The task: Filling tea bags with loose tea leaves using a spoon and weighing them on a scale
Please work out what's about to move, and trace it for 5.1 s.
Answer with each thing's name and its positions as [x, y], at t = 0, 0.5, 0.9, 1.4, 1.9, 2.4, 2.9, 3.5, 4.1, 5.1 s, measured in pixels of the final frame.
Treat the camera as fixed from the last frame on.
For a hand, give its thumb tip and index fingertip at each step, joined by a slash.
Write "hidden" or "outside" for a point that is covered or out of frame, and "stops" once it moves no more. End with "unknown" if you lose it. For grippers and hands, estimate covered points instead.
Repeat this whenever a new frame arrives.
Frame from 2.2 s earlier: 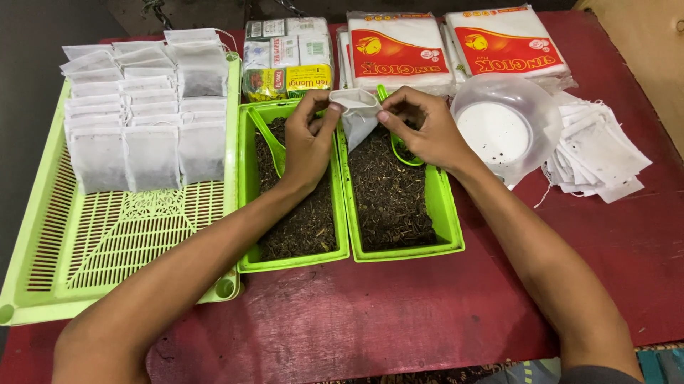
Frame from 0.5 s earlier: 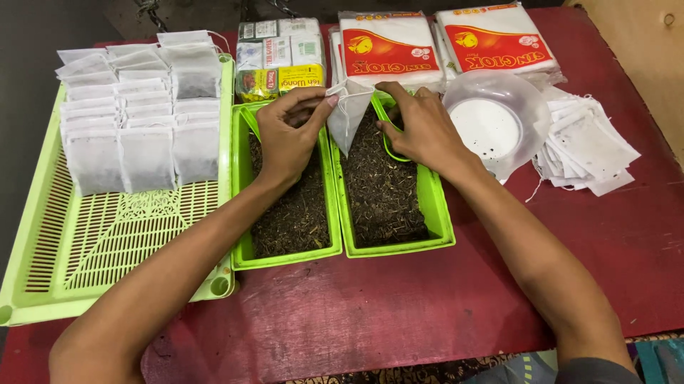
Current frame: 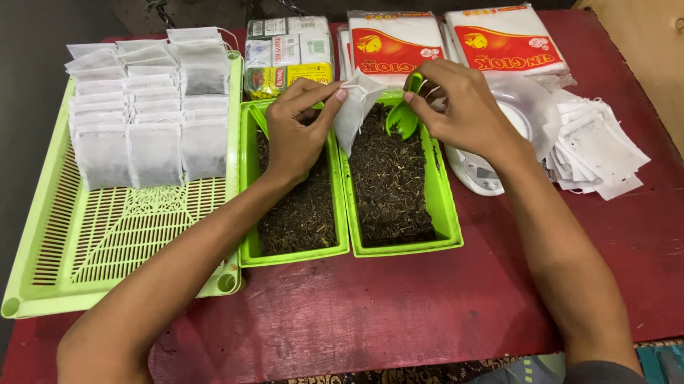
white drawstring tea bag: [354, 110] [353, 105] [344, 107] [345, 110] [334, 101] [339, 103] [342, 100] [346, 104] [364, 117] [372, 129]
green plastic spoon: [405, 111] [396, 94] [391, 94] [389, 96] [380, 95] [388, 99] [390, 105] [418, 80] [451, 67] [417, 88]
left hand: [343, 94]/[342, 81] [327, 101]/[330, 96] [323, 99]/[325, 96] [323, 98]/[323, 94] [315, 91]/[311, 86] [322, 94]/[318, 93] [319, 93]/[316, 91] [330, 94]/[326, 88] [353, 97]/[351, 96] [366, 118]/[365, 116]
right hand: [407, 95]/[417, 94] [408, 90]/[406, 83] [404, 90]/[408, 85] [400, 88]/[406, 85] [395, 93]/[399, 88] [403, 93]/[412, 90] [402, 99]/[407, 95] [434, 68]/[443, 62] [473, 33]/[491, 41] [429, 87]/[446, 72]

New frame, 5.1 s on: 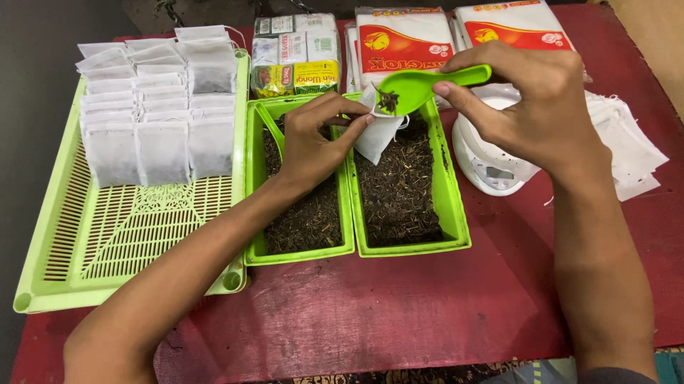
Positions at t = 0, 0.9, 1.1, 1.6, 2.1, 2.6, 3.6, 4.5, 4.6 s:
white drawstring tea bag: [377, 128] [377, 118] [358, 98] [343, 92] [340, 90] [339, 95] [343, 96] [349, 106] [348, 105]
green plastic spoon: [423, 85] [425, 64] [436, 55] [396, 149] [389, 119] [385, 109] [399, 141] [420, 165] [421, 150]
left hand: [371, 116]/[370, 114] [364, 107]/[362, 103] [339, 88]/[333, 81] [326, 80]/[317, 76] [321, 77]/[313, 75] [327, 82]/[317, 78] [329, 85]/[329, 70] [335, 90]/[335, 81] [335, 89]/[334, 83]
right hand: [436, 84]/[454, 69] [440, 77]/[451, 67] [447, 62]/[475, 48] [393, 135]/[411, 125] [392, 101]/[405, 96] [390, 93]/[402, 90] [396, 122]/[403, 120] [409, 150]/[417, 146] [407, 128]/[422, 125]

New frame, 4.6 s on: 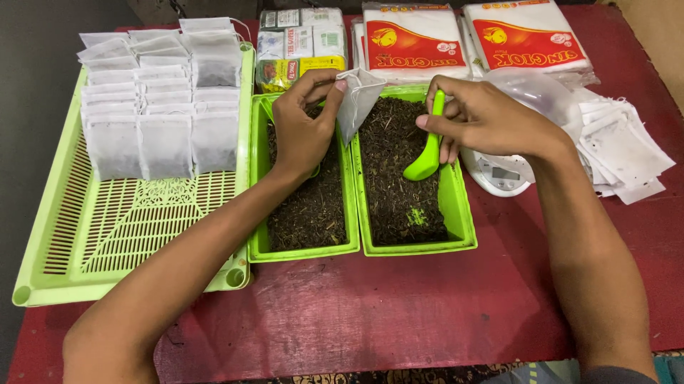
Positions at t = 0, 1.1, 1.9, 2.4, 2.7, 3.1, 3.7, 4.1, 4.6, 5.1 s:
green plastic spoon: [430, 148] [422, 102] [432, 100] [445, 103] [438, 107] [421, 108] [416, 106] [413, 109] [412, 113] [419, 108]
left hand: [344, 84]/[343, 78] [346, 84]/[345, 76] [346, 85]/[346, 77] [356, 89]/[357, 79] stops
right hand: [416, 126]/[431, 123] [437, 98]/[431, 83] [445, 92]/[449, 78] [457, 93]/[464, 79] [448, 99]/[452, 85] [431, 106]/[433, 90] [425, 105]/[431, 91] [424, 104]/[428, 95] [424, 107]/[426, 97] [431, 92]/[438, 86]

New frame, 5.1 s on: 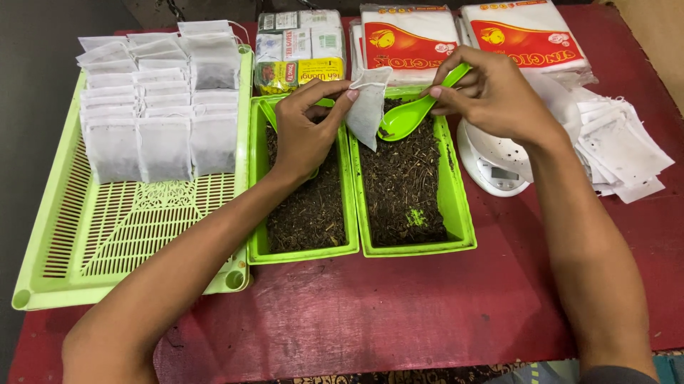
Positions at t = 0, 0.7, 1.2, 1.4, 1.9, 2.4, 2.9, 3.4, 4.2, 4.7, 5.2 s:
white drawstring tea bag: [368, 107] [376, 116] [379, 120] [377, 117] [376, 109] [375, 111] [375, 112] [377, 115] [389, 129] [380, 116] [367, 127]
green plastic spoon: [418, 109] [456, 50] [426, 66] [425, 64] [458, 92] [447, 105] [445, 105] [448, 94] [446, 72] [458, 87] [415, 202]
left hand: [354, 95]/[355, 85] [364, 103]/[362, 94] [366, 105]/[364, 93] [365, 104]/[361, 92] [363, 102]/[360, 91] [362, 102]/[360, 92] [362, 102]/[361, 93] [362, 103]/[363, 92] [374, 113]/[377, 101] [360, 101]/[363, 88] [363, 104]/[376, 92]
right hand: [429, 93]/[436, 87] [478, 36]/[499, 26] [445, 77]/[450, 67] [453, 75]/[449, 68] [470, 87]/[472, 72] [455, 98]/[459, 79] [455, 90]/[460, 86] [466, 77]/[471, 65] [463, 77]/[471, 67] [480, 75]/[468, 37] [389, 154]/[378, 116]

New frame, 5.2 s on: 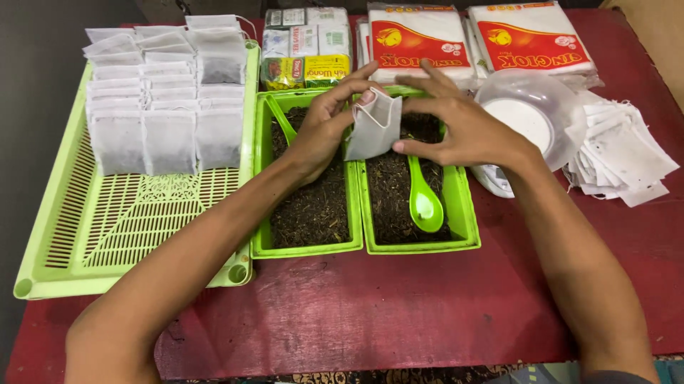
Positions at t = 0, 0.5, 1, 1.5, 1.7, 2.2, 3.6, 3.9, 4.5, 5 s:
white drawstring tea bag: [374, 125] [386, 80] [385, 92] [386, 80] [391, 80] [380, 81] [397, 86] [455, 72] [395, 114] [389, 119]
left hand: [372, 102]/[385, 90] [386, 114]/[382, 97] [384, 127]/[377, 105] [385, 120]/[382, 104] [389, 122]/[383, 104] [384, 116]/[380, 103] [373, 103]/[377, 97] [387, 108]/[375, 99] [388, 112]/[388, 97] [386, 112]/[388, 97]
right hand: [396, 152]/[385, 114] [398, 106]/[396, 99] [393, 131]/[389, 104] [394, 122]/[390, 93] [397, 119]/[392, 98] [401, 113]/[392, 104] [397, 114]/[395, 83] [451, 85]/[478, 91] [400, 139]/[413, 113] [405, 119]/[411, 93]

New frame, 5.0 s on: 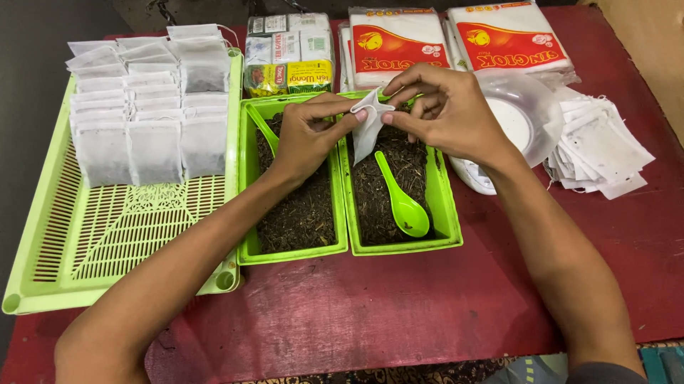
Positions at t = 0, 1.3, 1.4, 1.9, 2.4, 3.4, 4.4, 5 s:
white drawstring tea bag: [368, 123] [350, 103] [351, 106] [351, 108] [352, 109] [366, 113] [361, 111] [353, 117]
green plastic spoon: [402, 202] [430, 91] [428, 91] [417, 93] [417, 95] [440, 59] [415, 63] [403, 199]
left hand: [364, 117]/[365, 102] [342, 97]/[337, 84] [343, 97]/[338, 85] [343, 96]/[341, 88] [343, 98]/[343, 90] [351, 102]/[349, 89] [346, 99]/[344, 87] [345, 98]/[356, 87]
right hand: [382, 123]/[387, 97] [442, 70]/[456, 75] [441, 70]/[459, 76] [428, 76]/[451, 84] [425, 77]/[436, 82] [460, 32]/[480, 49] [423, 63]/[438, 52] [377, 145]/[374, 108]

